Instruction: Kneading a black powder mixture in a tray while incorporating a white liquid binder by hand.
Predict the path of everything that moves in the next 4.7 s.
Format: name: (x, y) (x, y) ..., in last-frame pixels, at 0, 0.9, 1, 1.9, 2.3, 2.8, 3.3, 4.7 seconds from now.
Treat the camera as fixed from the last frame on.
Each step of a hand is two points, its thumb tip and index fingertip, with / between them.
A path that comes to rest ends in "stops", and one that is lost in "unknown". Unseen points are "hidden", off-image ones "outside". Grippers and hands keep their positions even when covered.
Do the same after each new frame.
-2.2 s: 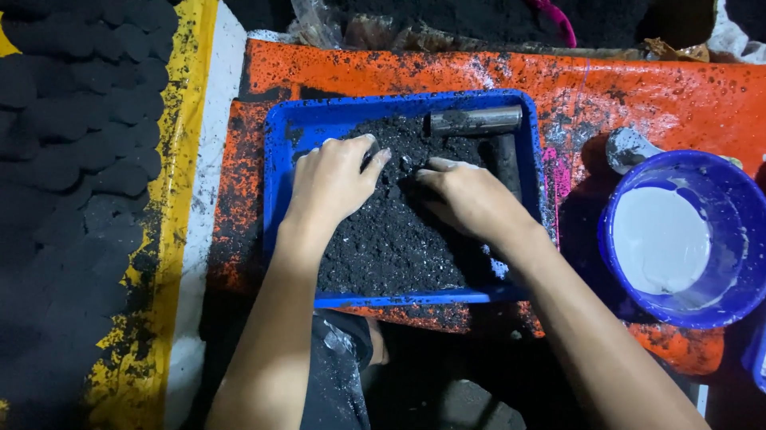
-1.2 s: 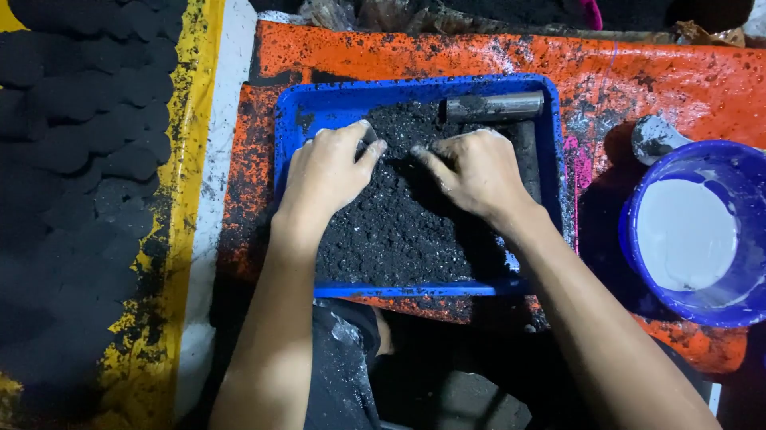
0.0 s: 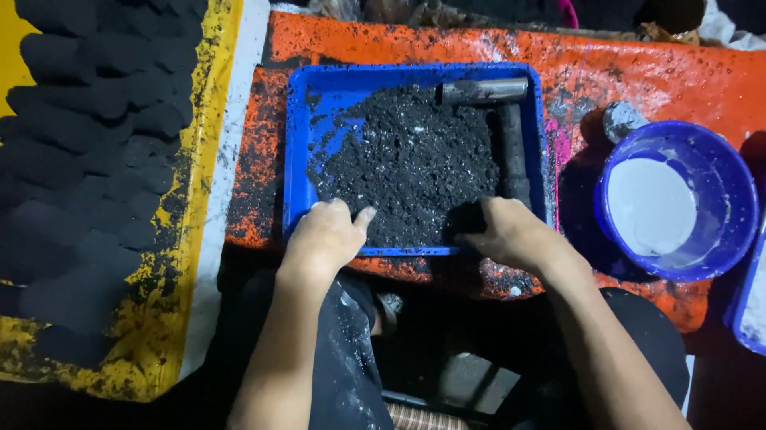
black powder mixture: (409, 165) (418, 160) (415, 160) (428, 162) (421, 161) (426, 159) (431, 157) (419, 160)
left hand: (368, 209)/(344, 217) (414, 184)/(395, 150) (407, 181)/(396, 145) (394, 175)/(379, 177) (419, 215)/(390, 226) (422, 233)/(407, 208) (421, 183)/(415, 171) (418, 150)/(416, 139)
right hand: (460, 238)/(477, 228) (428, 186)/(433, 153) (427, 176)/(426, 157) (482, 206)/(493, 198) (459, 230)/(470, 224) (444, 237)/(461, 198) (444, 172)/(448, 155) (434, 138)/(439, 124)

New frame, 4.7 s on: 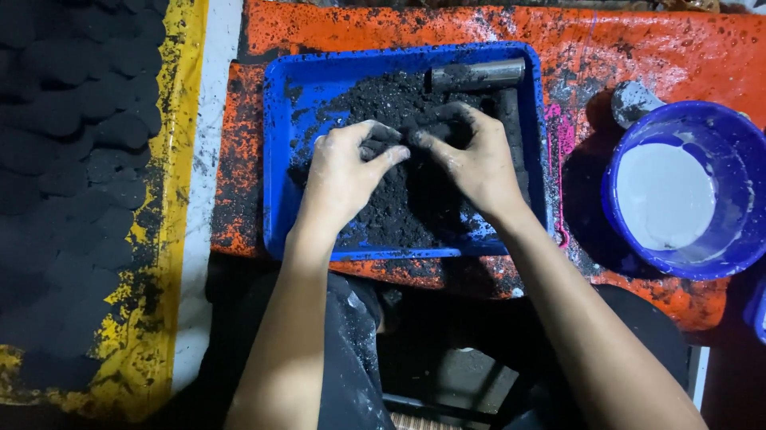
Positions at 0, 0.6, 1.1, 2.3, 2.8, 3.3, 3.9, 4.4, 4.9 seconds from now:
left hand: (402, 151)/(400, 139) (393, 157)/(386, 124) (405, 165)/(398, 118) (400, 213)/(386, 222) (401, 180)/(401, 201) (379, 155)/(372, 131) (390, 154)/(370, 143) (372, 154)/(361, 131) (368, 148)/(358, 122)
right hand: (421, 136)/(426, 120) (421, 167)/(421, 138) (448, 165)/(425, 135) (430, 226)/(432, 206) (425, 187)/(421, 163) (454, 228)/(431, 143) (424, 200)/(399, 126) (408, 193)/(392, 142) (426, 167)/(422, 124)

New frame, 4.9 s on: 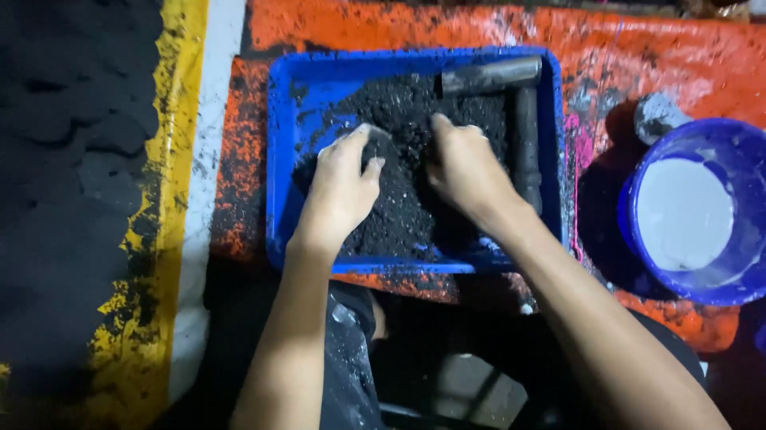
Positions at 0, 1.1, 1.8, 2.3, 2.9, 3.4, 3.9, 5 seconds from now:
black powder mixture: (407, 170) (397, 163) (398, 167) (411, 171) (405, 167) (407, 159) (412, 175) (422, 176)
left hand: (380, 160)/(369, 130) (365, 149)/(351, 142) (371, 141)/(357, 122) (388, 142)/(355, 110) (398, 114)/(387, 112) (387, 106)/(386, 108) (412, 103)/(361, 108) (416, 160)/(404, 128)
right hand: (437, 178)/(435, 132) (399, 177)/(397, 171) (412, 170)/(421, 158) (426, 216)/(449, 109) (404, 187)/(406, 130) (415, 152)/(415, 136) (446, 157)/(440, 111) (448, 154)/(449, 114)

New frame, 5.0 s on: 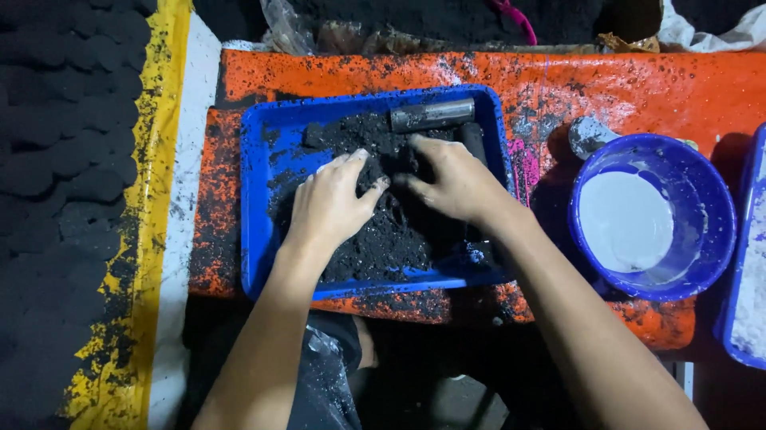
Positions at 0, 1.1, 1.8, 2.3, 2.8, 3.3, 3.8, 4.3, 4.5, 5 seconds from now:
black powder mixture: (383, 201) (372, 195) (364, 204) (371, 199) (377, 202) (369, 198) (375, 200) (376, 199) (371, 198) (369, 199)
left hand: (375, 187)/(364, 159) (369, 165)/(345, 149) (336, 144)/(325, 127) (339, 130)/(328, 133) (363, 153)/(355, 124) (322, 159)/(315, 136) (367, 138)/(363, 131) (363, 168)/(364, 156) (364, 168)/(358, 175) (346, 168)/(343, 151)
right hand: (403, 180)/(402, 145) (374, 213)/(372, 155) (386, 216)/(370, 175) (418, 175)/(425, 144) (415, 168)/(419, 144) (413, 175)/(414, 152) (415, 166)/(418, 144) (414, 166)/(411, 133) (392, 201)/(383, 148) (386, 178)/(392, 182)

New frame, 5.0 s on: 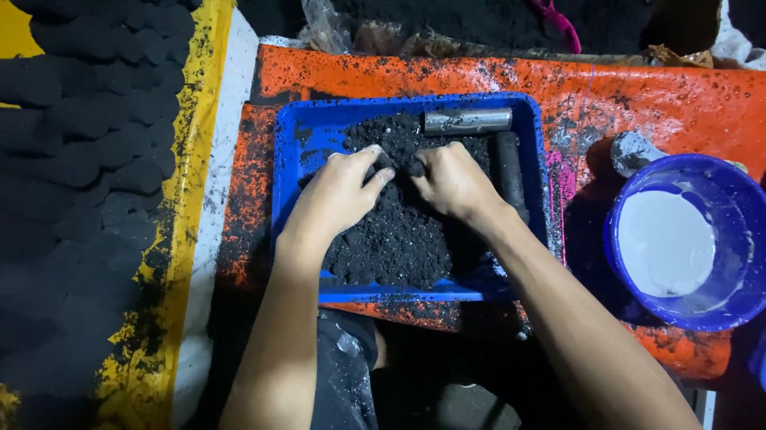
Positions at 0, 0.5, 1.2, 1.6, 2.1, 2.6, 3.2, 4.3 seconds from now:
black powder mixture: (401, 205) (409, 205) (417, 207) (405, 205) (408, 199) (396, 200) (390, 203) (410, 206)
left hand: (383, 174)/(380, 156) (384, 164)/(372, 135) (419, 196)/(376, 165) (426, 198)/(401, 181) (424, 164)/(383, 166) (383, 143)/(371, 144) (474, 239)/(452, 170) (453, 214)/(447, 189)
right hand: (418, 185)/(423, 189) (446, 191)/(439, 176) (424, 260)/(435, 158) (408, 248)/(412, 166) (401, 189)/(398, 176) (399, 194)/(406, 190) (476, 161)/(479, 150) (481, 184)/(476, 176)

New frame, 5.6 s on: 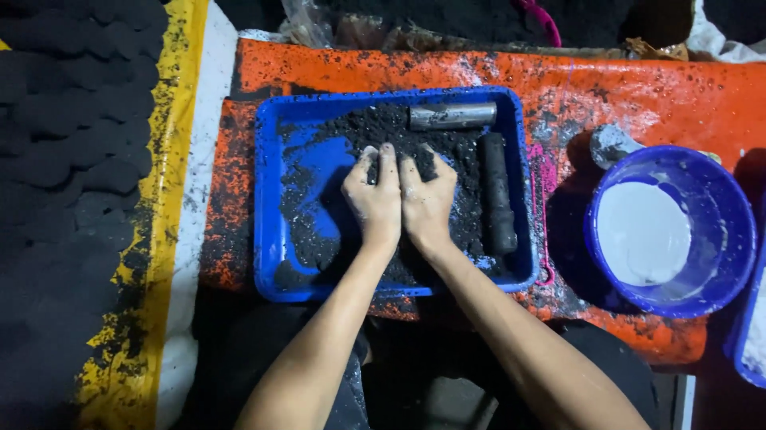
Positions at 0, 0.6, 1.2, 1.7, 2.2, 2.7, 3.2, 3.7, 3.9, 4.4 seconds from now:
black powder mixture: (393, 185) (397, 195) (392, 202) (388, 205) (392, 204) (389, 203) (396, 197) stops
left hand: (397, 148)/(394, 144) (390, 115)/(393, 132) (383, 179)/(374, 150) (392, 164)/(378, 155) (391, 149)/(379, 178) (381, 148)/(366, 162) (397, 198)/(399, 172) (380, 173)/(371, 155) (396, 202)/(391, 168) (397, 202)/(402, 176)
right hand: (405, 155)/(400, 172) (409, 126)/(401, 145) (404, 197)/(406, 142) (410, 176)/(414, 155) (434, 179)/(439, 175) (439, 175)/(437, 171) (447, 215)/(437, 198) (449, 176)/(450, 179) (445, 178)/(440, 182) (451, 185)/(446, 166)

